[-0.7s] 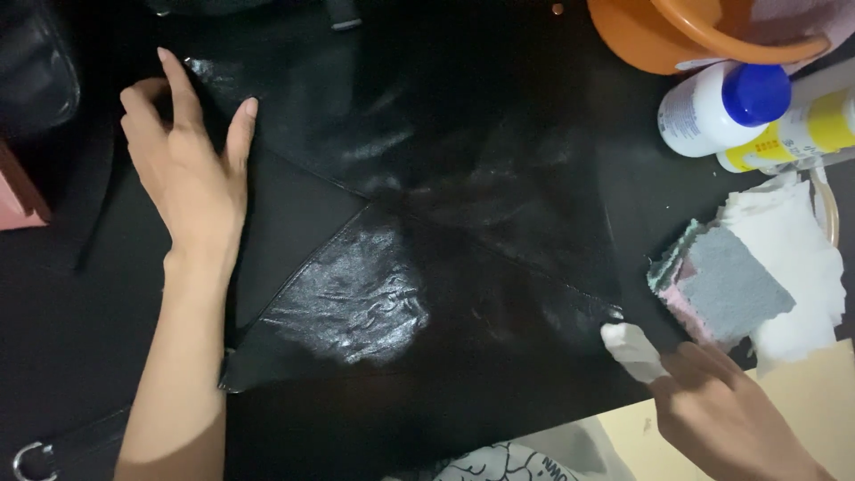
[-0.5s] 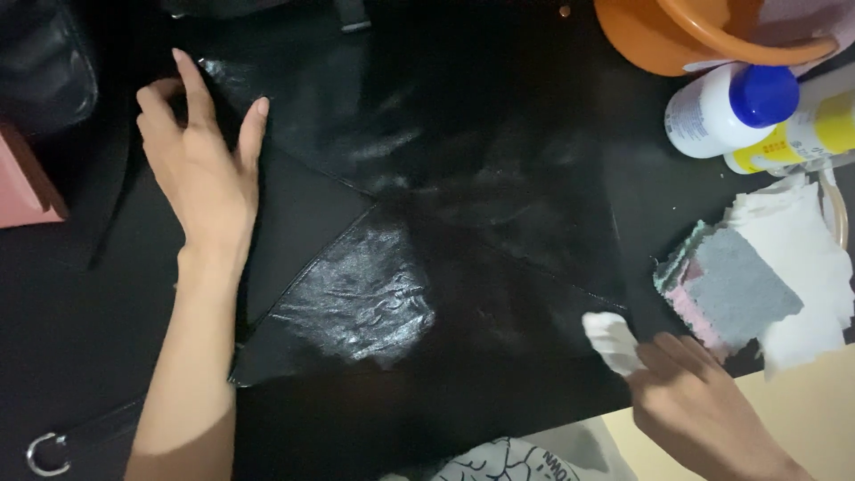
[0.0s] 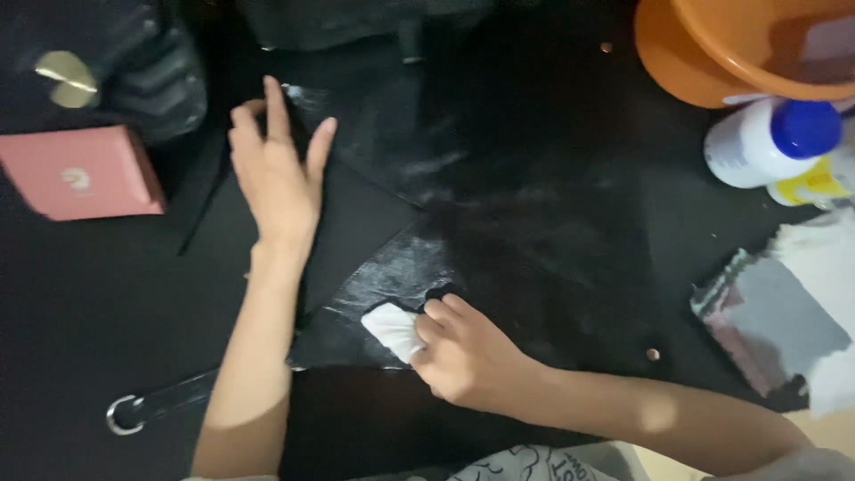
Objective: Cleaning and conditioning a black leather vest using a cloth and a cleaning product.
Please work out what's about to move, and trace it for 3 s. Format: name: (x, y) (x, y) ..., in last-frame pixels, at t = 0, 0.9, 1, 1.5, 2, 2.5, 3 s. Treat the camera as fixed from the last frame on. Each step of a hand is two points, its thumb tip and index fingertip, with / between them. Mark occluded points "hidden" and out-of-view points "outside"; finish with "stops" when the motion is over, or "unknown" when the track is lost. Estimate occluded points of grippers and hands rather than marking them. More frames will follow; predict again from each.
small white wiping cloth: (393, 329) (461, 290) (490, 287) (370, 302) (583, 280) (381, 314) (404, 294)
left hand: (327, 122)/(268, 79) (383, 279)/(367, 178) (396, 328)/(380, 207) (392, 334)/(381, 218) (394, 346)/(373, 212) (311, 371)/(285, 328) (317, 367)/(286, 332)
right hand: (421, 353)/(441, 364) (491, 331)/(489, 323) (523, 324)/(512, 311) (402, 331)/(405, 334) (571, 340)/(580, 335) (415, 339)/(432, 347) (418, 317)/(439, 339)

